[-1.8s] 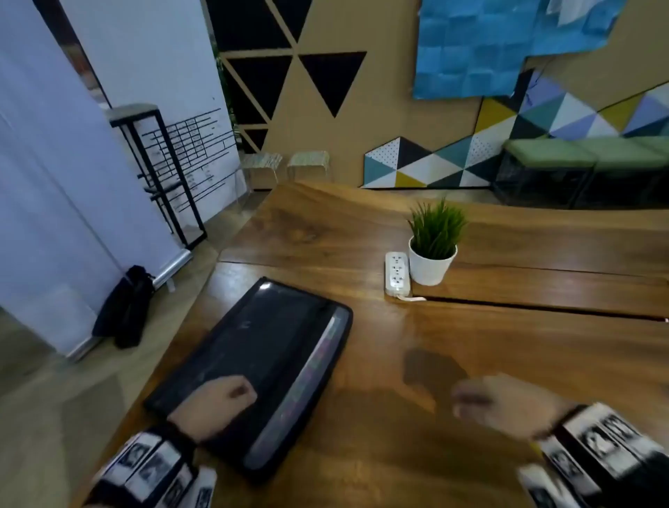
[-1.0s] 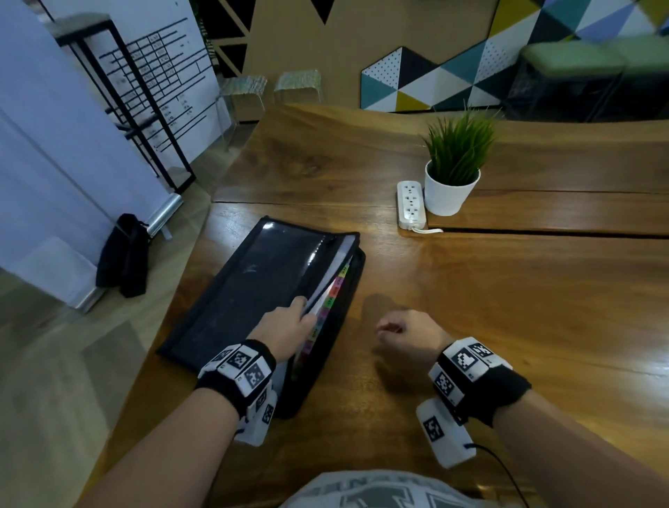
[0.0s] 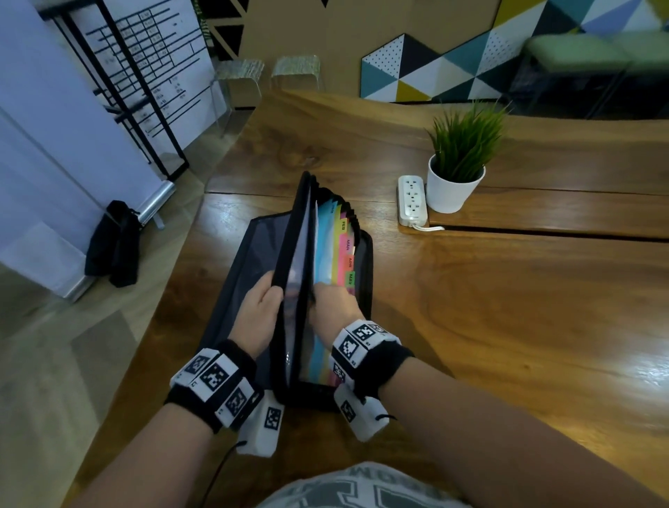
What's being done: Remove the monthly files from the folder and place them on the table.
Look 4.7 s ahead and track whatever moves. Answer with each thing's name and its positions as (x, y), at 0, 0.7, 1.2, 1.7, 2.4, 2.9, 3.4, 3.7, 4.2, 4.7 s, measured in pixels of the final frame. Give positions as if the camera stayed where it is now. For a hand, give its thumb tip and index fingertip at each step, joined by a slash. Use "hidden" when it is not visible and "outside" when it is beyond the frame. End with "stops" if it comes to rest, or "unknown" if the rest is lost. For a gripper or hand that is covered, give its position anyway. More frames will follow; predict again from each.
black accordion folder: (300, 293) (292, 297) (303, 297) (291, 300) (309, 308) (311, 308) (299, 299) (299, 298) (304, 300) (299, 304)
printed papers labeled April: (315, 285) (418, 291) (441, 324) (441, 324) (441, 324) (441, 324) hidden hidden hidden hidden
printed papers labeled February: hidden hidden hidden hidden hidden hidden (322, 288) (322, 288) (318, 302) (384, 293)
left hand: (280, 289)/(297, 288) (275, 282)/(282, 240) (282, 282)/(298, 254) (271, 289)/(290, 256) (295, 291)/(309, 266) (322, 297)/(311, 255) (317, 305)/(295, 255) (297, 310)/(299, 256) (295, 313)/(295, 258) (298, 316)/(305, 260)
right hand: (320, 302)/(318, 303) (479, 307)/(479, 323) (442, 297)/(442, 287) (310, 294)/(328, 303) (493, 334)/(496, 334) (356, 314)/(356, 305) (310, 329)/(298, 316) (318, 330)/(302, 312) (310, 313)/(329, 317) (427, 316)/(445, 288)

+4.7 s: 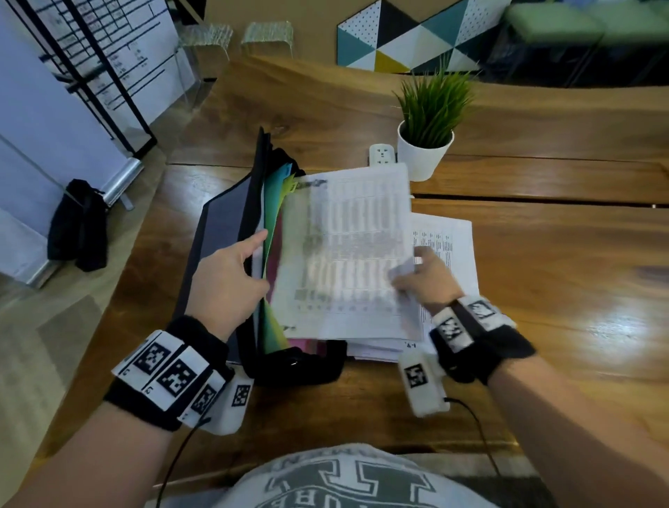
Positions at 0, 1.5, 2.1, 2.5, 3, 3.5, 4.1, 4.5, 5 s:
black accordion folder: (256, 267) (257, 266) (263, 269) (269, 267) (255, 268) (263, 264) (257, 256) (232, 239) (249, 237)
printed papers labeled February: (345, 255) (412, 279) (412, 279) (412, 279) (412, 279) hidden hidden hidden hidden
printed papers labeled March: hidden hidden (286, 263) (293, 260) (339, 261) (411, 276) stops
left hand: (260, 282)/(265, 225) (242, 277)/(245, 221) (247, 281)/(251, 224) (253, 282)/(257, 224) (249, 278)/(255, 224) (244, 272)/(247, 218) (217, 260)/(204, 201) (179, 246)/(167, 182) (230, 265)/(292, 239)
right hand: (392, 279)/(411, 253) (266, 300)/(264, 287) (269, 292)/(299, 279) (290, 297)/(293, 296) (385, 301)/(379, 294) (436, 288)/(455, 260) (296, 272)/(300, 272) (332, 293)/(313, 265) (327, 268)/(303, 230)

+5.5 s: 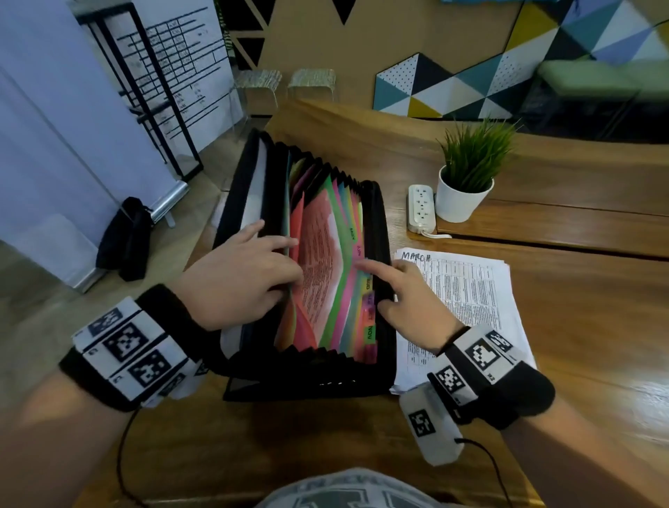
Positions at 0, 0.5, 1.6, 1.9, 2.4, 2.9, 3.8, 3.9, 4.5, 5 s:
black accordion folder: (305, 272) (294, 272) (306, 278) (314, 283) (321, 291) (316, 288) (325, 288) (326, 292) (295, 268) (278, 294)
printed papers labeled July: (319, 267) (319, 267) (419, 261) (472, 337) (475, 325) (475, 325) (475, 325) hidden hidden hidden
printed papers labeled May: hidden hidden hidden hidden hidden (333, 300) (460, 322) (476, 333) (465, 324) (465, 324)
left hand: (283, 291)/(297, 294) (268, 259)/(252, 284) (278, 276)/(268, 194) (279, 277)/(270, 197) (301, 289)/(297, 211) (290, 291)/(291, 213) (293, 284)/(290, 208) (294, 285)/(292, 212) (249, 261)/(234, 181) (251, 271)/(283, 231)
right hand: (382, 297)/(352, 261) (348, 299)/(334, 286) (480, 290)/(480, 295) (533, 361)/(535, 362) (357, 319)/(355, 312) (306, 294)/(327, 309) (520, 350)/(503, 341) (533, 361)/(513, 352) (360, 320)/(357, 305) (325, 315)/(323, 310)

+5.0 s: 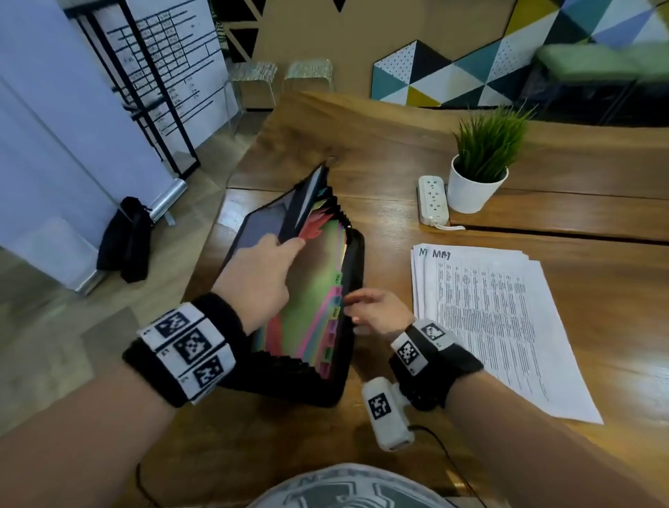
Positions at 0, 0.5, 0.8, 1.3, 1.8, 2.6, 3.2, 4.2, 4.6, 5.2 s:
black accordion folder: (298, 293) (281, 261) (274, 258) (291, 263) (319, 277) (307, 286) (319, 280) (356, 274) (363, 269) (373, 277)
printed papers labeled May: hidden hidden hidden (314, 241) (314, 241) (315, 285) (453, 274) (518, 311) stops
printed papers labeled August: hidden hidden hidden hidden hidden hidden hidden hidden (377, 265) (364, 282)
left hand: (271, 271)/(301, 228) (231, 245)/(238, 184) (229, 269)/(311, 256) (308, 288)/(271, 286) (307, 312)/(300, 262) (299, 298)/(309, 255) (301, 289)/(316, 243) (337, 284)/(347, 232) (356, 284)/(339, 215) (345, 284)/(349, 222)
right hand: (345, 313)/(343, 308) (349, 317)/(338, 283) (341, 280)/(330, 237) (354, 283)/(344, 240) (357, 323)/(341, 272) (295, 291)/(317, 302) (506, 290)/(517, 305) (368, 311)/(354, 292) (365, 328)/(331, 287) (363, 305)/(369, 307)

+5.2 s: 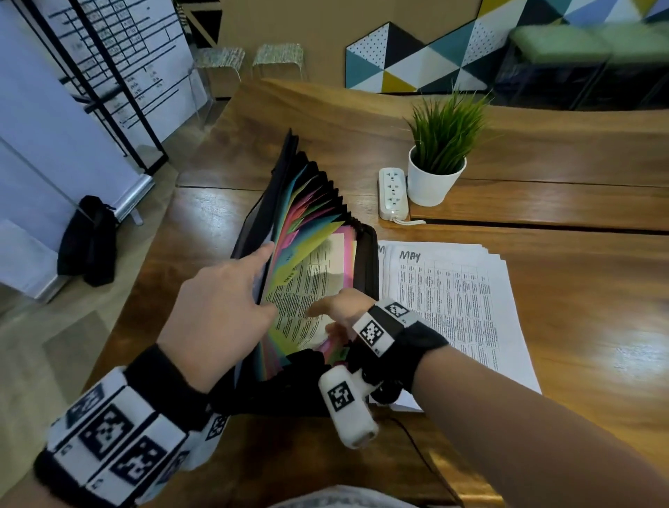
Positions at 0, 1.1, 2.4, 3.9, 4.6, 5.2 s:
black accordion folder: (303, 288) (297, 273) (289, 274) (310, 282) (310, 290) (303, 283)
printed papers labeled August: (308, 288) (448, 319) (455, 322) hidden hidden hidden
left hand: (270, 297)/(275, 228) (265, 274)/(271, 216) (256, 275)/(258, 212) (269, 282)/(264, 218) (283, 294)/(282, 226) (278, 280)/(262, 211)
right hand: (308, 313)/(319, 312) (517, 357)/(511, 334) (308, 303)/(321, 275) (452, 329)/(447, 311) (305, 316)/(320, 323) (295, 350)/(265, 319)

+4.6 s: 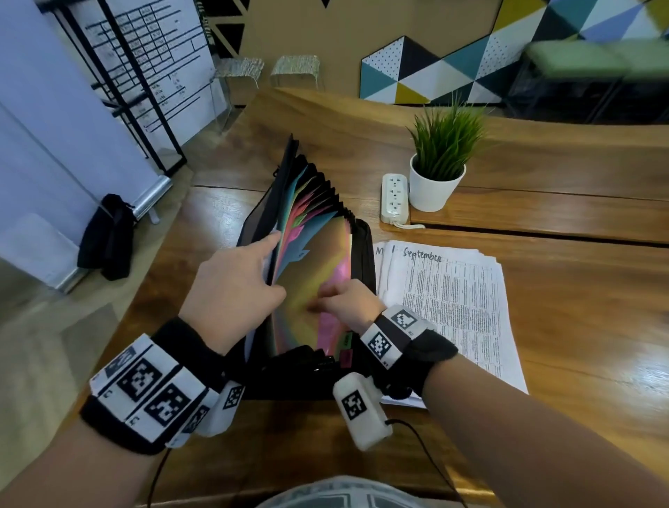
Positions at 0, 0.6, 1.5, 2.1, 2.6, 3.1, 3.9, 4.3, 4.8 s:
printed papers labeled November: hidden hidden hidden (300, 264) (309, 287) (415, 279) (458, 316) stops
left hand: (279, 281)/(281, 220) (275, 268)/(263, 206) (255, 271)/(260, 211) (266, 267)/(260, 205) (268, 278)/(275, 219) (261, 262)/(264, 208) (275, 262)/(278, 202) (275, 264)/(296, 212) (295, 272)/(277, 281)
right hand: (301, 306)/(313, 312) (288, 333)/(262, 304) (312, 289)/(311, 293) (295, 328)/(255, 305) (312, 315)/(318, 306) (474, 309)/(482, 312) (318, 301)/(352, 320) (321, 295)/(325, 298) (293, 320)/(271, 301)

